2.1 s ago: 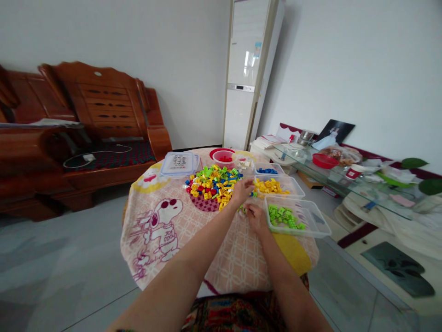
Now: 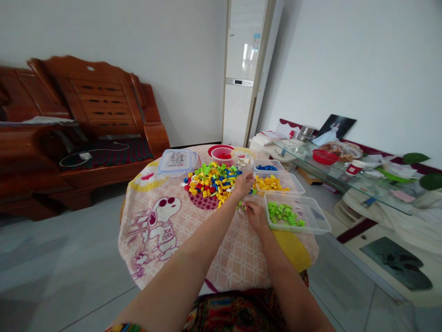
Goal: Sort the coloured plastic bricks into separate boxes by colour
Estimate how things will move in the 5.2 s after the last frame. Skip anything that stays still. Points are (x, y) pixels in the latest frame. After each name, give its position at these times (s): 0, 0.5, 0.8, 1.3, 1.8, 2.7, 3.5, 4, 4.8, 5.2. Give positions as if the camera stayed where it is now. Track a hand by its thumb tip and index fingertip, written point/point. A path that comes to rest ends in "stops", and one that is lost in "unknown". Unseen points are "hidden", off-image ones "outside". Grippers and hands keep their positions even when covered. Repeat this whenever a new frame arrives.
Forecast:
small yellow plastic brick: hidden hidden hidden (238, 189) (259, 180) hidden hidden hidden hidden hidden
left hand: (252, 182)/(255, 176) (233, 180)/(237, 177) (238, 186)/(239, 185) (238, 185)/(239, 185) (260, 182)/(260, 178) (227, 198)/(228, 195) (249, 185)/(252, 180) (221, 190)/(223, 189) (232, 192)/(234, 189) (253, 185)/(260, 176)

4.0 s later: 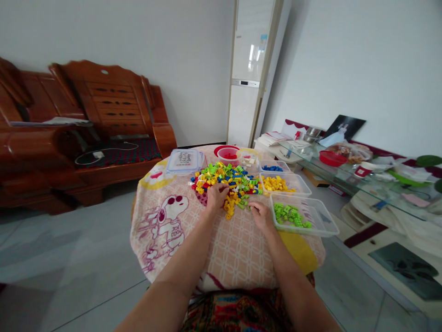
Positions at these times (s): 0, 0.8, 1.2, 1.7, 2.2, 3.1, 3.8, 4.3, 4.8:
left hand: (227, 189)/(229, 188) (238, 192)/(240, 189) (259, 185)/(266, 176) (242, 195)/(244, 192) (240, 194)/(242, 191) (240, 193)/(244, 189) (240, 199)/(242, 197) (258, 185)/(264, 179) (229, 188)/(232, 187)

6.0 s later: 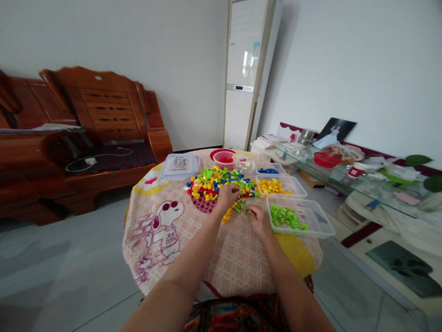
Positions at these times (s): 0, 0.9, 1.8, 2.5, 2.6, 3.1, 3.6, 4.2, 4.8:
left hand: (240, 191)/(241, 191) (220, 195)/(223, 192) (222, 192)/(222, 192) (254, 189)/(258, 182) (245, 190)/(249, 184) (221, 200)/(222, 199) (235, 193)/(237, 190) (233, 191)/(236, 185) (210, 197)/(210, 195)

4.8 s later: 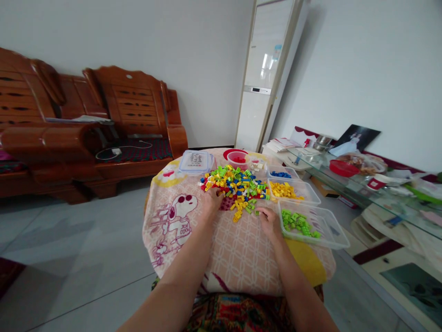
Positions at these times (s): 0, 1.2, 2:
left hand: (222, 194)/(222, 192) (251, 190)/(253, 184) (226, 193)/(225, 194)

